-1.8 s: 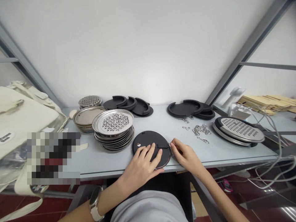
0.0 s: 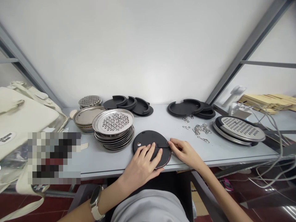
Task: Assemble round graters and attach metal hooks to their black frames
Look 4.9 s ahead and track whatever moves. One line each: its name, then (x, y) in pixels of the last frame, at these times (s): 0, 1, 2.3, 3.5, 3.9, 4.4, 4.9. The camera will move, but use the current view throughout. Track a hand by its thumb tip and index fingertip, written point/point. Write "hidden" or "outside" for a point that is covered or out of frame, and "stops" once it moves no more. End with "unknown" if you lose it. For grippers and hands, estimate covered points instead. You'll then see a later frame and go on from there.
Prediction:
right hand: (168, 143)/(177, 150) (169, 143)/(176, 151) (169, 144)/(178, 151) (169, 143)/(174, 150) (169, 145)/(175, 150) (170, 144)/(170, 150) (170, 145)/(171, 150)

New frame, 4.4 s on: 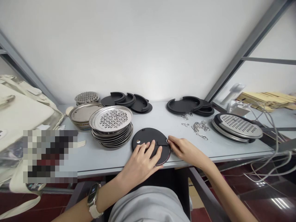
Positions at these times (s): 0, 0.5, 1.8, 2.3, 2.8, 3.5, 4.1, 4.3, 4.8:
right hand: (169, 142)/(169, 147) (169, 142)/(170, 148) (170, 143)/(172, 148) (170, 142)/(174, 148) (170, 141)/(174, 147) (169, 140)/(174, 147) (169, 141)/(177, 148) stops

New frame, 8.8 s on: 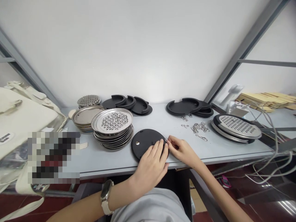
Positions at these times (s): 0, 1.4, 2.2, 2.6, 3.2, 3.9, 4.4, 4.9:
small metal hook: (167, 141) (166, 141) (169, 137) (171, 136) (168, 138) stops
left hand: (168, 163)/(168, 145) (168, 165)/(168, 150) (165, 166)/(168, 150) (168, 170)/(167, 161) (156, 165)/(162, 156) (163, 163)/(166, 147) (164, 163)/(165, 145) unknown
right hand: (167, 143)/(172, 148) (166, 141)/(173, 150) (170, 138)/(169, 143) (172, 136)/(173, 143) (169, 138)/(175, 147) (168, 139)/(171, 147) (168, 140)/(172, 148) (168, 142)/(174, 148)

